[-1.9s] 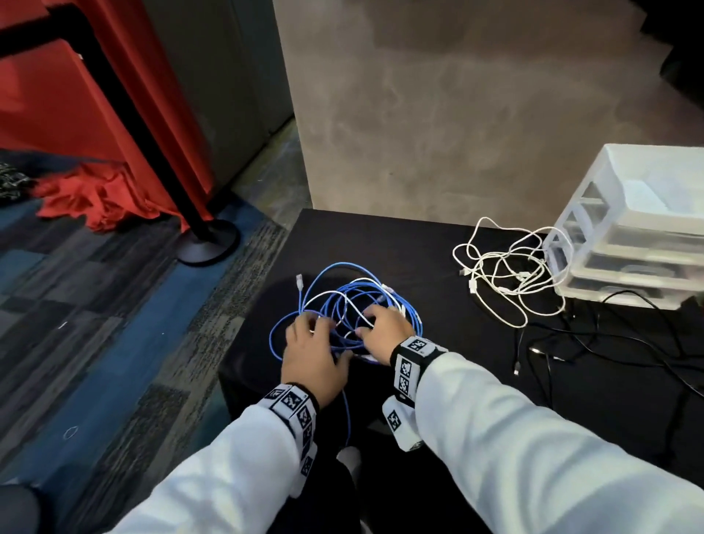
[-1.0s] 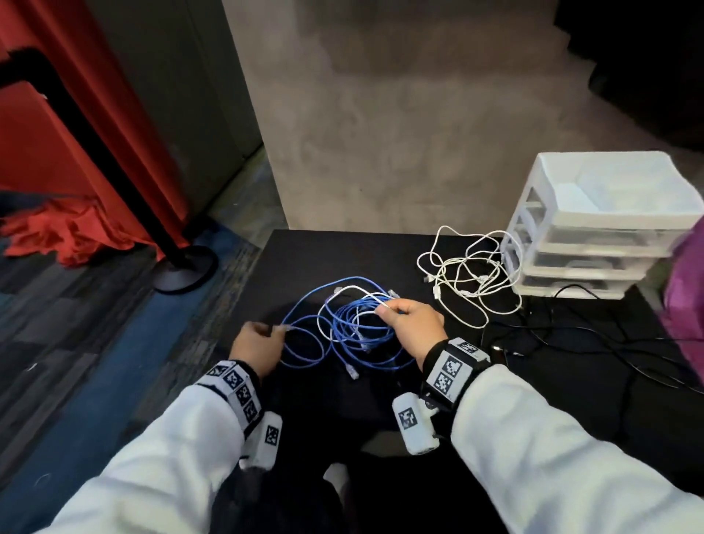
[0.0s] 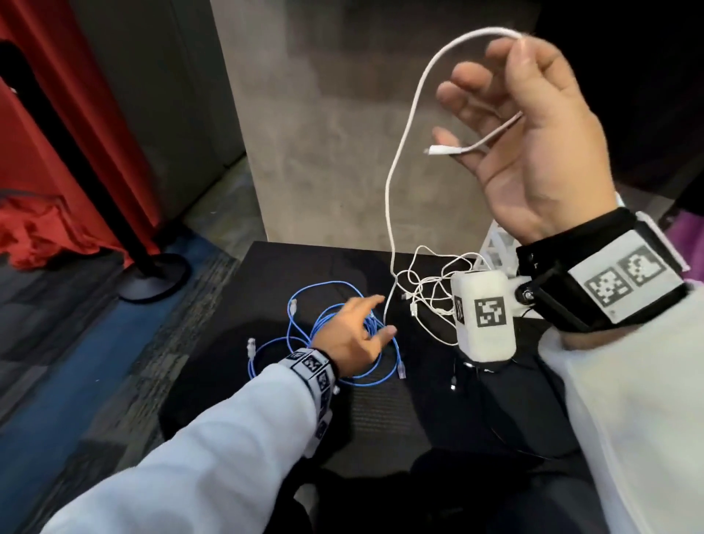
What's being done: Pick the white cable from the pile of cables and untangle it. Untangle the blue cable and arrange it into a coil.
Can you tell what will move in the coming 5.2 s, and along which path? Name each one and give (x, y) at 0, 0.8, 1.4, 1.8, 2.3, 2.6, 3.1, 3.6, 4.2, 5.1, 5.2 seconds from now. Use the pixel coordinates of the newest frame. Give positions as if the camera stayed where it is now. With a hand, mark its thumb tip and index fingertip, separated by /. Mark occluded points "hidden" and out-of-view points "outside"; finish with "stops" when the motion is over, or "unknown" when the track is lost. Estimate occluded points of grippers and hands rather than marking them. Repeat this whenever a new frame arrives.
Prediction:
white cable: (398, 154) (360, 236) (461, 167) (453, 280) (451, 302) (451, 302) hidden hidden hidden hidden hidden
short blue ethernet cable: hidden (325, 285) (325, 285) (325, 285) (325, 285) (325, 285) (296, 337) (304, 333) (304, 327) (361, 331) (361, 325)
loosely looped blue ethernet cable: hidden hidden hidden hidden hidden hidden (376, 403) (348, 374) stops
left hand: (395, 329)/(384, 300) (374, 176)/(403, 194) (353, 365)/(348, 345) (343, 382)/(341, 358) (337, 383)/(332, 379) (365, 391)/(362, 390) (304, 389)/(295, 366) (291, 340)/(293, 348) (280, 323)/(293, 344) (339, 329)/(372, 349) (341, 327)/(359, 341)
right hand: (513, 57)/(496, 64) (404, 256)/(389, 251) (488, 169)/(483, 180) (450, 307)/(459, 308) (454, 335)/(453, 336) (379, 403)/(382, 371) (435, 394)/(426, 387) (415, 395)/(425, 358) (386, 398)/(393, 372) (368, 378)/(356, 378) (370, 381)/(358, 379)

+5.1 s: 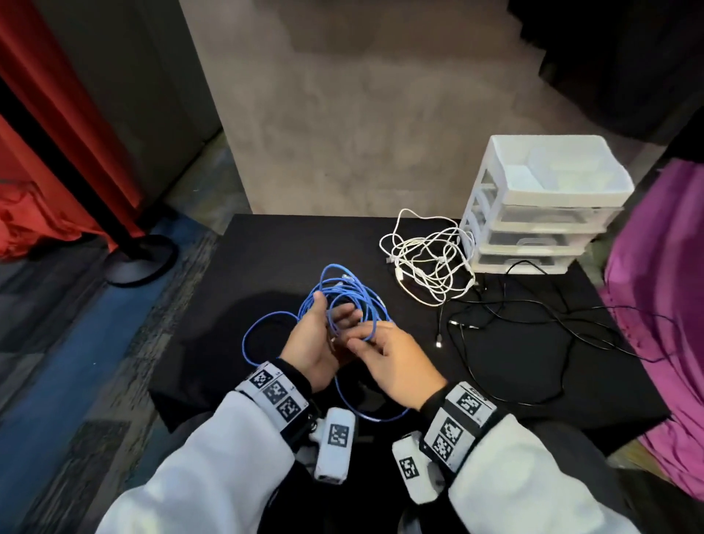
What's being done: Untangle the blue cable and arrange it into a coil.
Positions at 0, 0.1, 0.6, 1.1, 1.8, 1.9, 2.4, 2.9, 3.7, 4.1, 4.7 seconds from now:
short blue ethernet cable: (341, 295) (341, 289) (347, 285) (233, 198) (319, 265) (307, 247) (151, 188) (281, 218) (290, 256) stops
long coiled blue ethernet cable: (352, 308) (352, 308) (350, 313) (355, 313) (359, 306) (359, 307) (371, 312) (368, 309) (375, 306) (380, 263) (409, 205)
loosely looped blue ethernet cable: (347, 369) (347, 369) (347, 369) (347, 369) (347, 369) (347, 369) (347, 369) (347, 369) (347, 369) (365, 314) (350, 311)
left hand: (319, 294)/(352, 312) (321, 292)/(339, 304) (321, 252)/(333, 281) (159, 167)/(190, 192) (340, 270)/(346, 292) (324, 251)/(334, 268) (141, 163)/(163, 180) (280, 231)/(275, 215) (272, 261)/(258, 264) (359, 312)/(361, 307) (339, 297)/(337, 280)
right hand: (349, 339)/(338, 341) (352, 343)/(340, 341) (356, 321)/(361, 294) (385, 287)/(379, 302) (362, 312)/(352, 299) (368, 308)/(358, 301) (416, 305)/(406, 305) (407, 313)/(399, 317) (414, 315)/(407, 324) (410, 240)/(395, 245) (459, 179)/(437, 189)

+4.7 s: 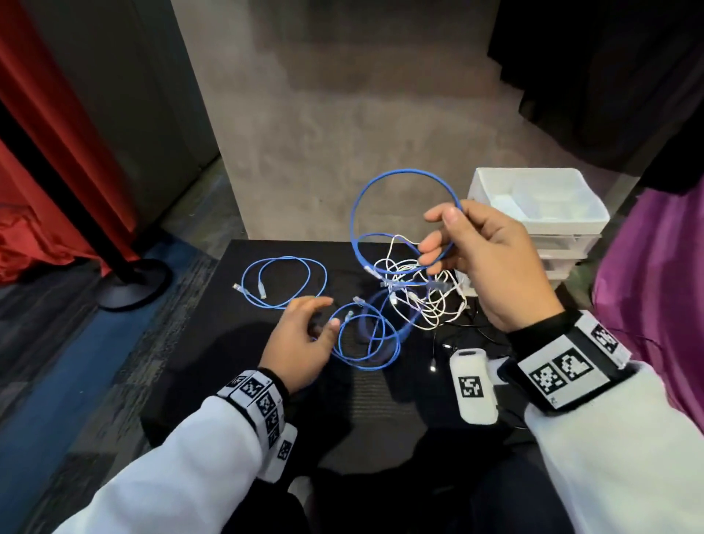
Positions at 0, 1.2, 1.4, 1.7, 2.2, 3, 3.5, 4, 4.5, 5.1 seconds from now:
long coiled blue ethernet cable: (403, 237) (418, 270) (427, 295) (404, 340) (351, 360) (298, 351) (226, 337) (224, 377) (281, 364) (300, 374)
loosely looped blue ethernet cable: (363, 336) (363, 336) (363, 336) (363, 336) (372, 318) (326, 327) (321, 345) (317, 346) (431, 331) (452, 330)
left hand: (336, 321)/(334, 304) (405, 355)/(415, 363) (401, 339)/(403, 334) (368, 328)/(388, 332) (339, 312)/(350, 349) (262, 310)/(273, 333) (183, 308)/(196, 322) (182, 360)/(194, 369) (241, 334)/(255, 347) (264, 342)/(276, 357)
right hand: (448, 211)/(428, 220) (474, 238)/(448, 245) (480, 270)/(461, 276) (440, 335)/(432, 348) (403, 327)/(393, 323) (302, 358)/(306, 361) (362, 351)/(362, 338) (322, 370)/(327, 372) (447, 319)/(444, 301) (487, 347)/(498, 322)

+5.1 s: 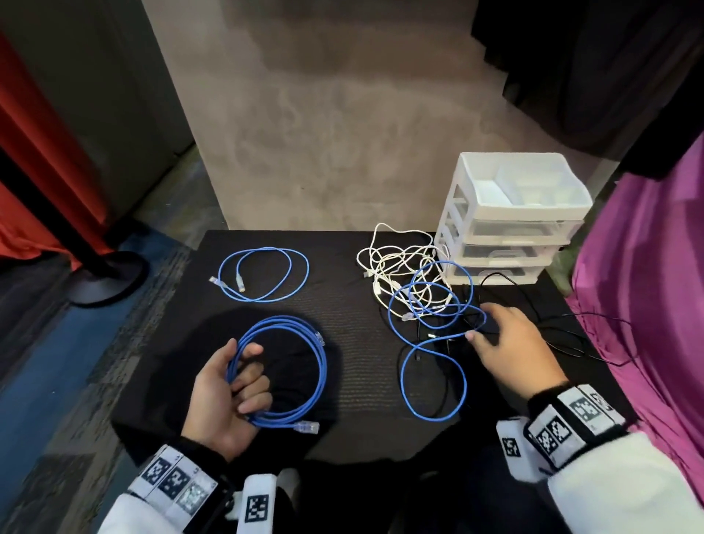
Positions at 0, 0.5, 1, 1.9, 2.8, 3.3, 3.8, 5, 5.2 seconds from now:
short blue ethernet cable: (263, 274) (251, 272) (289, 280) (434, 295) (430, 313) hidden hidden hidden hidden
long coiled blue ethernet cable: (278, 371) (218, 371) (201, 375) (309, 371) (377, 421) (339, 435) (332, 394) (369, 415) (368, 425)
loosely looped blue ethernet cable: (435, 322) (443, 341) stops
left hand: (238, 339)/(251, 355) (174, 346)/(190, 360) (153, 352)/(168, 365) (266, 330)/(282, 351) (283, 347)/(302, 365) (280, 297)/(306, 328) (232, 298)/(253, 310) (338, 371)/(346, 374) (330, 365)/(333, 381)
right hand: (470, 337)/(481, 311) (273, 300)/(263, 291) (297, 307)/(294, 305) (459, 311)/(452, 303) (413, 371)/(410, 378) (391, 356)/(365, 356) (380, 368)/(365, 387) (396, 355)/(373, 341) (404, 362)/(393, 322)

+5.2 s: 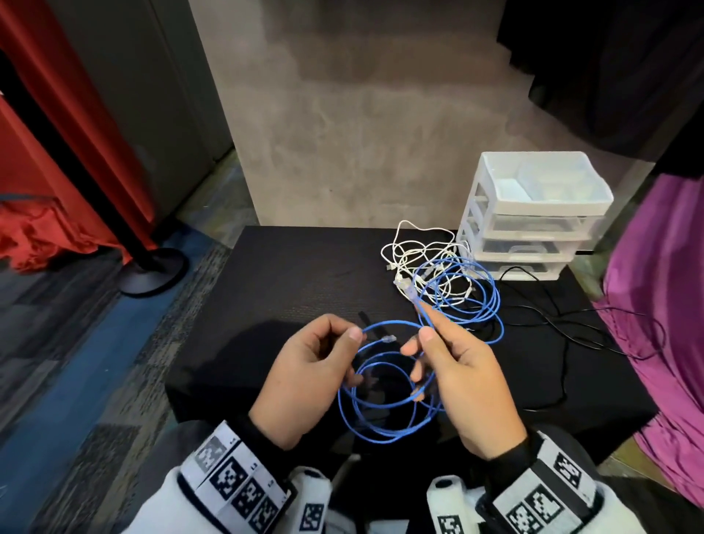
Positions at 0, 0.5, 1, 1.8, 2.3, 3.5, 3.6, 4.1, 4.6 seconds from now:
long coiled blue ethernet cable: (387, 383) (389, 404) (385, 413) (359, 374) (343, 382) (330, 357) (335, 365) (316, 372) (335, 363)
left hand: (356, 330)/(358, 344) (348, 327)/(356, 343) (382, 338)/(376, 364) (320, 330)/(336, 350) (301, 329)/(318, 346) (294, 323)/(313, 333) (306, 322)/(324, 328) (299, 324)/(305, 347) (301, 333)/(315, 349)
right hand: (421, 332)/(412, 296) (409, 350)/(384, 342) (382, 360)/(378, 362) (394, 335)/(393, 338) (373, 344)/(372, 326) (370, 350)/(354, 363) (384, 333)/(378, 320) (391, 341)/(383, 359) (370, 357)/(358, 354)

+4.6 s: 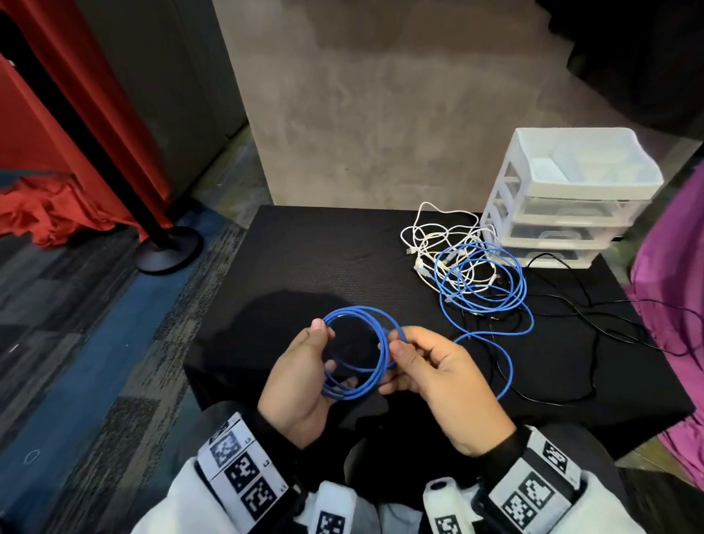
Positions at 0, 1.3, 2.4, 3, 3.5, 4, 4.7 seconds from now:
long coiled blue ethernet cable: (359, 352) (339, 347) (375, 344) (340, 341) (354, 331) (361, 335) (359, 354)
left hand: (323, 320)/(338, 337) (308, 307)/(322, 331) (344, 312)/(358, 332) (299, 302)/(313, 322) (314, 305)/(335, 323) (326, 294)/(347, 316) (336, 313)/(333, 295)
right hand: (396, 348)/(382, 344) (415, 335)/(410, 341) (387, 326)/(392, 317) (424, 338)/(418, 349) (382, 330)/(392, 329) (383, 353)/(384, 349) (376, 352)/(377, 341)

